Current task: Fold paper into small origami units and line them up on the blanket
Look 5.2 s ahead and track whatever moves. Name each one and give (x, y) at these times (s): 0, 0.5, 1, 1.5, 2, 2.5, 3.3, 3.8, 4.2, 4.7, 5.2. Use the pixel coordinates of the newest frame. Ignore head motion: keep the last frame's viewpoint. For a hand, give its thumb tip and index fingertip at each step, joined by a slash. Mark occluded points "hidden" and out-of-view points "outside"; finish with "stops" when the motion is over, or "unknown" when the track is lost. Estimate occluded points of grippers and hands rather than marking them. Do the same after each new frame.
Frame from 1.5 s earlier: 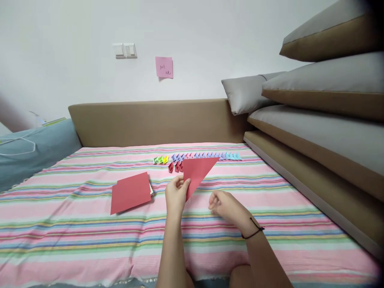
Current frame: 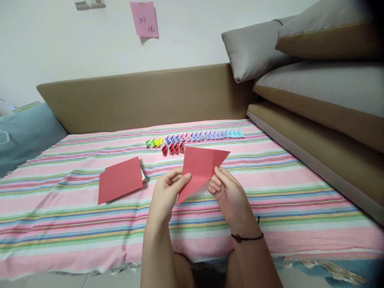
red origami paper sheet: (199, 166) (198, 156) (203, 156) (193, 161) (206, 171) (204, 174) (211, 171) (210, 169) (211, 170) (214, 177) (211, 176)
left hand: (192, 174)/(192, 172) (206, 170)/(201, 166) (204, 169)/(200, 165) (171, 164)/(168, 169) (189, 162)/(192, 162) (204, 171)/(200, 165) (187, 168)/(190, 166) (194, 173)/(184, 156) (192, 174)/(187, 162) (181, 170)/(176, 166) (195, 179)/(184, 158)
right hand: (213, 167)/(221, 178) (212, 167)/(212, 173) (224, 167)/(224, 171) (215, 178)/(212, 177) (211, 175)/(213, 180) (208, 177)/(216, 185) (233, 166)/(231, 157) (228, 170)/(234, 156) (230, 170)/(239, 154) (234, 169)/(243, 151) (232, 170)/(235, 156)

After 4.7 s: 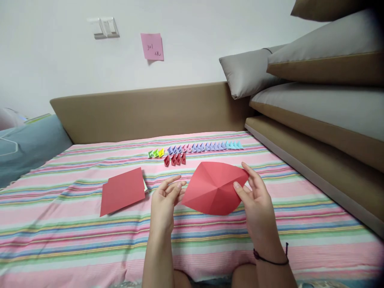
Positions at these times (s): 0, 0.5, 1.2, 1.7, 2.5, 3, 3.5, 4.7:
red origami paper sheet: (216, 188) (214, 188) (213, 187) (207, 196) (207, 185) (207, 212) (214, 197) (207, 182)
left hand: (184, 182)/(180, 177) (198, 191)/(187, 170) (186, 179)/(181, 176) (198, 188)/(185, 169) (190, 185)/(189, 182) (207, 193)/(213, 195) (181, 182)/(181, 181) (198, 179)/(202, 176)
right hand: (235, 181)/(243, 164) (233, 182)/(236, 168) (231, 183)/(235, 170) (225, 185)/(230, 166) (227, 185)/(226, 185) (216, 190)/(213, 195) (234, 183)/(231, 183) (228, 181)/(228, 182)

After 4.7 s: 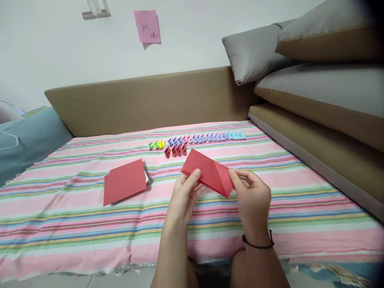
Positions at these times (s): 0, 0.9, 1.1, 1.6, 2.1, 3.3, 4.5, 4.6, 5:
red origami paper sheet: (208, 172) (204, 174) (207, 175) (213, 177) (214, 191) (212, 197) (208, 193) (208, 192) (191, 184)
left hand: (199, 169)/(203, 166) (213, 177)/(212, 173) (217, 180)/(213, 187) (205, 174)/(202, 164) (212, 181)/(216, 179) (216, 187)/(215, 189) (207, 180)/(207, 182) (206, 179)/(206, 181) (184, 172)/(182, 173)
right hand: (230, 171)/(230, 172) (215, 174)/(214, 171) (219, 173)/(217, 177) (224, 171)/(223, 173) (216, 177)/(214, 176) (213, 182)/(212, 186) (213, 182)/(208, 186) (213, 181)/(209, 185) (229, 182)/(226, 186)

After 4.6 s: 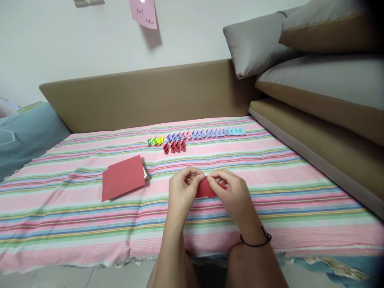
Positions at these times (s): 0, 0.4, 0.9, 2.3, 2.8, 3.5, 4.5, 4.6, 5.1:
red origami paper sheet: (206, 188) (188, 180) (203, 187) (205, 182) (213, 194) (222, 185) (220, 181) (224, 178) (213, 188)
left hand: (203, 175)/(204, 177) (182, 168)/(180, 169) (208, 176)/(203, 171) (204, 170)/(203, 170) (211, 183)/(215, 187) (202, 178)/(203, 183) (192, 176)/(197, 179) (183, 174)/(189, 176) (204, 178)/(211, 182)
right hand: (211, 177)/(207, 181) (227, 178)/(224, 182) (210, 181)/(210, 185) (213, 177)/(216, 175) (210, 179)/(209, 181) (225, 170)/(225, 174) (227, 170)/(228, 172) (233, 168)/(234, 171) (214, 175)/(213, 177)

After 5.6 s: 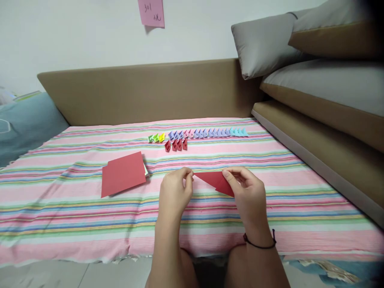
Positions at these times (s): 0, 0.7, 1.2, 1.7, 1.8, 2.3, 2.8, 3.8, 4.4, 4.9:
red origami paper sheet: (217, 181) (213, 184) (214, 189) (209, 179) (208, 181) (208, 189) (208, 189) (202, 186) (205, 193) (197, 190)
left hand: (189, 175)/(194, 178) (206, 177)/(212, 179) (214, 185)/(214, 179) (213, 176)/(209, 173) (215, 177)/(209, 177) (211, 175)/(210, 177) (210, 176)/(209, 178) (203, 173)/(199, 174) (208, 181)/(207, 182) (199, 177)/(197, 178)
right hand: (225, 171)/(224, 173) (218, 174)/(217, 176) (216, 177)/(215, 176) (215, 179)/(221, 165) (214, 180)/(219, 165) (214, 179)/(212, 181) (216, 179)/(214, 182) (221, 175)/(217, 178) (211, 183)/(212, 187) (213, 187)/(216, 190)

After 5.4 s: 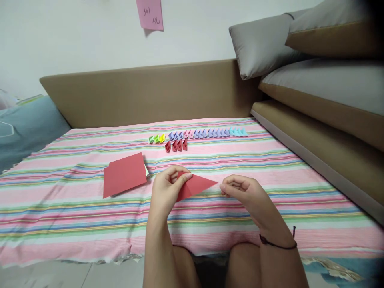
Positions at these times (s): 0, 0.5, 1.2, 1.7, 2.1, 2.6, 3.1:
red origami paper sheet: (194, 186) (204, 198) (209, 190) (210, 178) (209, 179) (212, 181) (210, 179)
left hand: (191, 173)/(188, 174) (210, 181)/(207, 185) (205, 177)/(200, 180) (200, 168)/(195, 172) (210, 174)/(207, 175) (202, 173)/(201, 174) (196, 169)/(192, 167)
right hand: (220, 186)/(223, 190) (210, 185)/(210, 187) (216, 180)/(216, 175) (211, 180)/(209, 179) (210, 181)/(209, 183) (214, 182)/(209, 182) (213, 179)/(211, 183)

